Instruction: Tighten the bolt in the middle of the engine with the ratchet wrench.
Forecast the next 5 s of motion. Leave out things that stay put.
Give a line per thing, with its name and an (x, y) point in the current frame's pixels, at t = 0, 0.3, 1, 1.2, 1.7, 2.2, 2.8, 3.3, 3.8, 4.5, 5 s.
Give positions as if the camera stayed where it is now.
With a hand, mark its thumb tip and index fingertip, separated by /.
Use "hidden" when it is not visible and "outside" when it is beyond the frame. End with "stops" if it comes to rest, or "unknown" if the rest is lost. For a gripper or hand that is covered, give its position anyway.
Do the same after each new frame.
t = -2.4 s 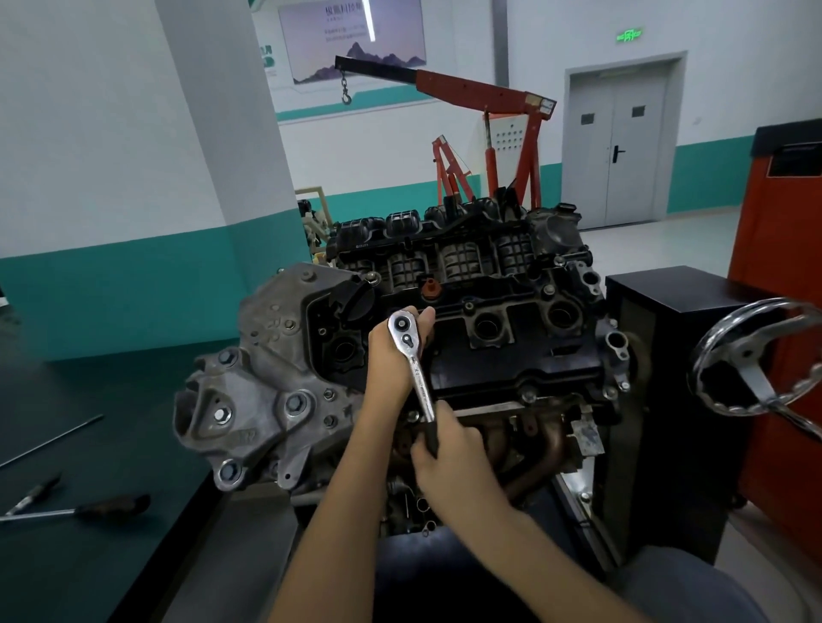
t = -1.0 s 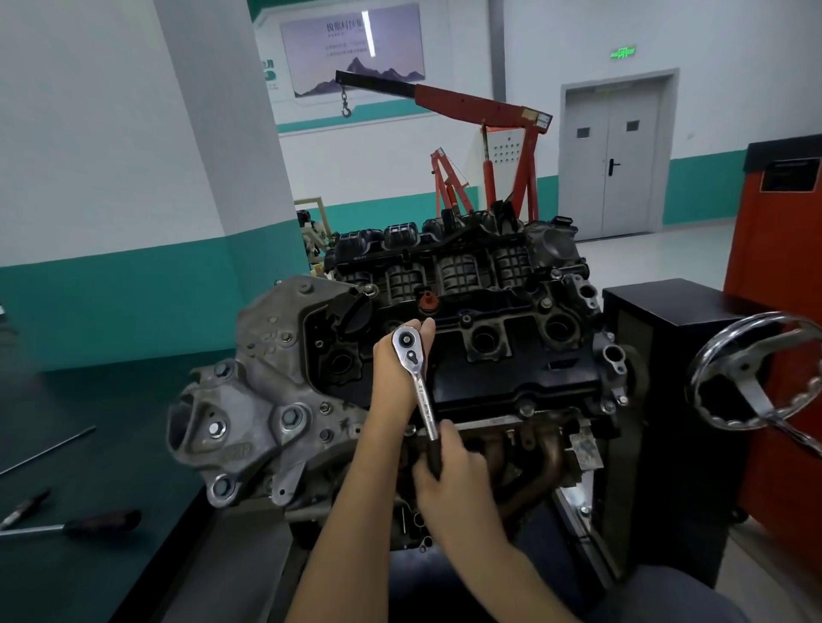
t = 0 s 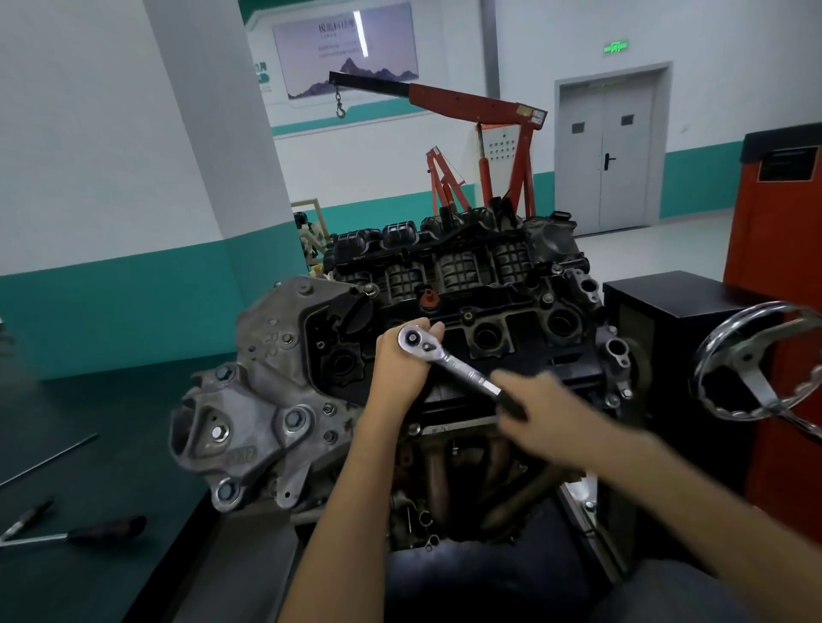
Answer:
chrome ratchet wrench with black grip: (462, 370) (455, 384) (453, 381) (416, 400) (461, 369) (463, 368) (444, 387) (422, 396) (461, 356) (470, 352) (433, 391)
left hand: (442, 325)/(417, 352) (437, 325)/(420, 353) (441, 322)/(423, 353) (433, 321)/(414, 349) (438, 324)/(423, 354) (443, 324)/(421, 358) (438, 328)/(418, 357) (434, 325)/(410, 355) (431, 328)/(415, 355) (434, 324)/(437, 346) (433, 327)/(418, 356)
right hand: (495, 414)/(490, 405) (468, 435)/(480, 434) (473, 438)/(480, 436) (403, 457)/(406, 441) (488, 412)/(493, 405) (499, 413)/(481, 405) (460, 451)/(453, 435) (412, 457)/(418, 450) (501, 388)/(507, 383) (512, 384)/(506, 375) (445, 456)/(442, 440)

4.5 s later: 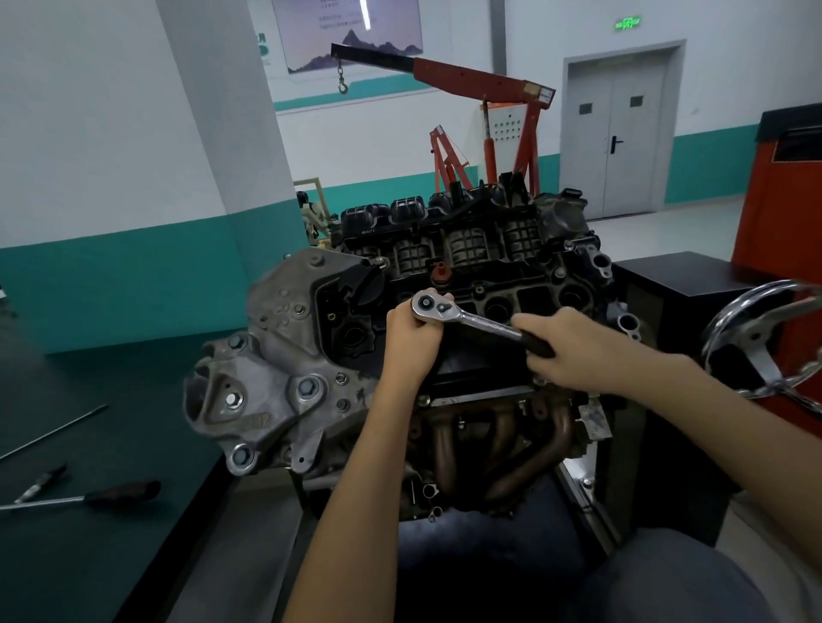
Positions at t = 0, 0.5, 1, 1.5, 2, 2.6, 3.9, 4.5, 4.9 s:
chrome ratchet wrench with black grip: (483, 324) (446, 361) (445, 363) (480, 322) (443, 364) (430, 368) (452, 366) (474, 316) (434, 367)
left hand: (447, 297)/(451, 317) (445, 300)/(432, 327) (444, 296)/(426, 322) (452, 301)/(441, 324) (449, 298)/(426, 323) (445, 294)/(423, 320) (448, 296)/(432, 323) (446, 303)/(438, 327) (445, 296)/(426, 327)
right hand: (524, 356)/(520, 347) (457, 425)/(454, 410) (452, 421)/(458, 411) (524, 344)/(509, 331) (447, 426)/(443, 403) (421, 432)/(423, 409) (458, 431)/(461, 417) (522, 329)/(497, 310) (431, 433)/(434, 412)

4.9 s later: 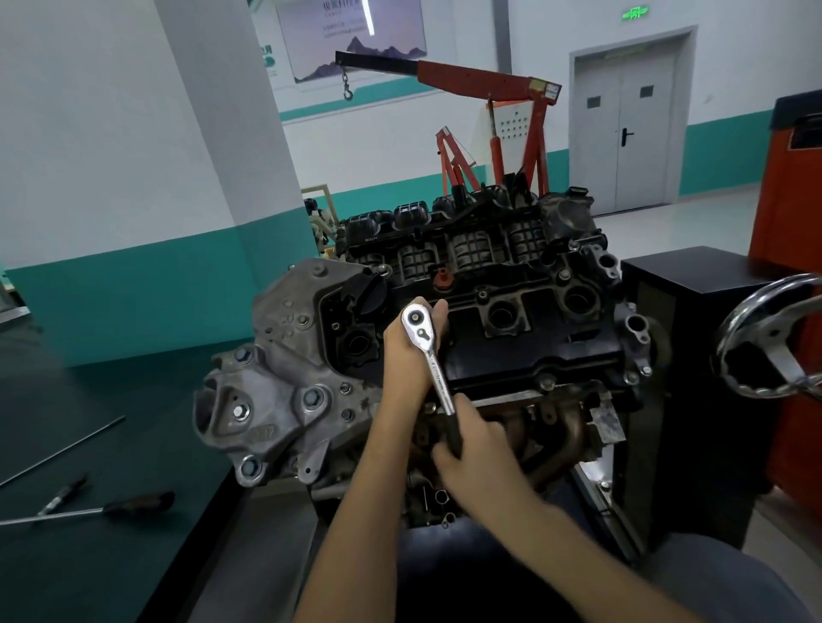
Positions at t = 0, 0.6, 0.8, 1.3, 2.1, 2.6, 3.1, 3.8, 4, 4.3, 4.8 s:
chrome ratchet wrench with black grip: (437, 375) (449, 372) (437, 376) (471, 361) (465, 360) (489, 323) (434, 376) (438, 377) (462, 359) (471, 334) (468, 355)
left hand: (446, 302)/(428, 335) (443, 303)/(427, 329) (442, 304)/(425, 333) (448, 304)/(432, 334) (443, 301)/(427, 329) (469, 302)/(440, 331) (448, 294)/(424, 325) (445, 293)/(427, 325) (453, 302)/(428, 331) stops
right hand: (436, 441)/(438, 421) (458, 430)/(460, 411) (439, 439)/(438, 409) (495, 413)/(501, 404) (489, 414)/(489, 405) (540, 350)/(512, 337) (425, 440)/(428, 424) (424, 448)/(433, 440) (463, 417)/(483, 421) (506, 361)/(521, 363) (491, 403)/(491, 396)

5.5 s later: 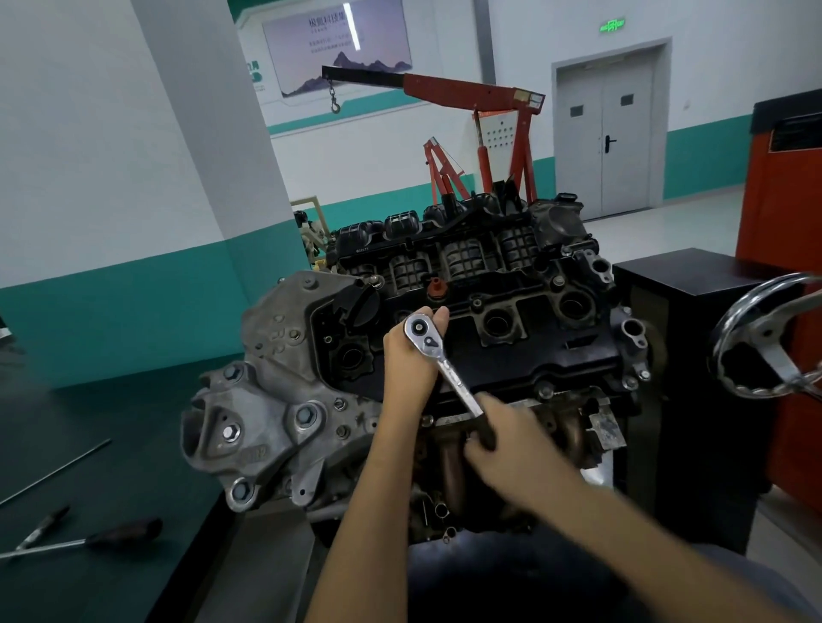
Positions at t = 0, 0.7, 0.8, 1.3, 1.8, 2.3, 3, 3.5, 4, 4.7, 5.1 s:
chrome ratchet wrench with black grip: (453, 379) (438, 381) (461, 366) (439, 384) (470, 331) (440, 381) (427, 387) (465, 372) (483, 338) (477, 350) (449, 381)
left hand: (447, 309)/(427, 338) (443, 319)/(430, 348) (440, 328)/(439, 342) (441, 319)/(434, 346) (435, 328)/(447, 332) (445, 314)/(427, 347) (435, 313)/(428, 339) (447, 315)/(437, 349) (451, 320)/(459, 336) (451, 318)/(437, 345) (449, 316)/(428, 343)
right hand: (466, 439)/(465, 429) (447, 444)/(446, 431) (492, 421)/(491, 414) (435, 451)/(446, 451) (520, 342)/(502, 333) (451, 446)/(449, 432) (429, 451)/(427, 431) (489, 426)/(496, 419) (529, 368)/(511, 352) (520, 387)/(496, 369) (458, 445)/(455, 413)

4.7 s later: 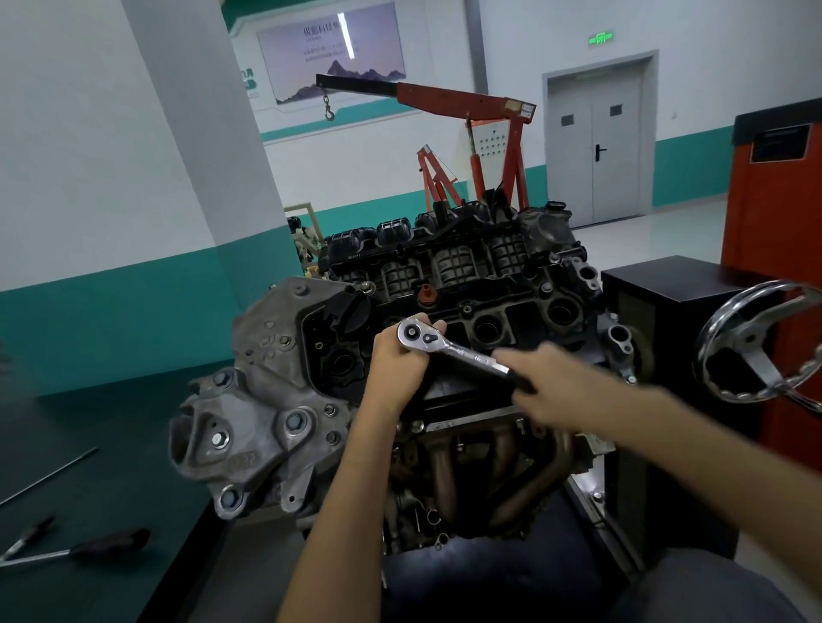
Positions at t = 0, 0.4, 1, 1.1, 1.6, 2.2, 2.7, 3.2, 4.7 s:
chrome ratchet wrench with black grip: (466, 356) (438, 387) (455, 353) (445, 378) (470, 341) (450, 377) (435, 386) (471, 333) (467, 362)
left hand: (441, 324)/(426, 351) (438, 322)/(418, 349) (427, 329)/(427, 349) (432, 323)/(416, 350) (437, 323)/(448, 344) (441, 322)/(420, 351) (432, 317)/(412, 345) (444, 321)/(446, 342) (446, 317)/(427, 351)
right hand: (508, 392)/(485, 374) (448, 451)/(444, 418) (499, 379)/(485, 362) (472, 433)/(475, 415) (518, 364)/(494, 348) (473, 440)/(455, 407) (447, 449)/(451, 432) (517, 346)/(490, 327) (508, 408)/(488, 389)

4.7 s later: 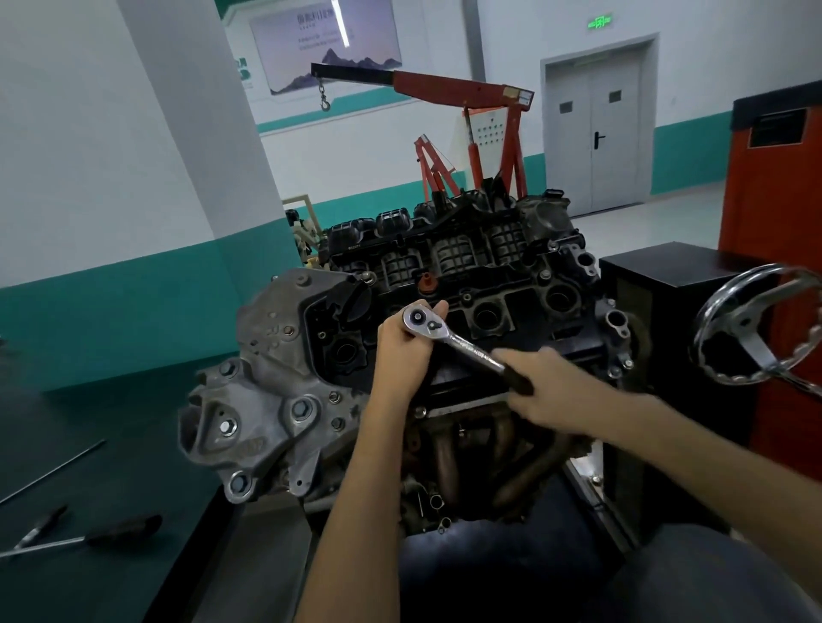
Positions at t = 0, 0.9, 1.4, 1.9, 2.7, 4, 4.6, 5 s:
chrome ratchet wrench with black grip: (467, 348) (468, 324) (433, 375) (448, 370) (437, 370) (466, 325) (456, 359) (456, 364)
left hand: (446, 304)/(428, 338) (431, 313)/(440, 332) (433, 306)/(417, 337) (437, 307)/(423, 337) (430, 305)/(413, 333) (435, 311)/(431, 337) (439, 308)/(420, 337) (437, 303)/(427, 334)
right hand: (509, 392)/(488, 374) (517, 334)/(491, 321) (447, 439)/(436, 413) (465, 434)/(466, 418) (451, 433)/(456, 415) (514, 336)/(489, 316) (488, 415)/(466, 388) (479, 425)/(480, 411)

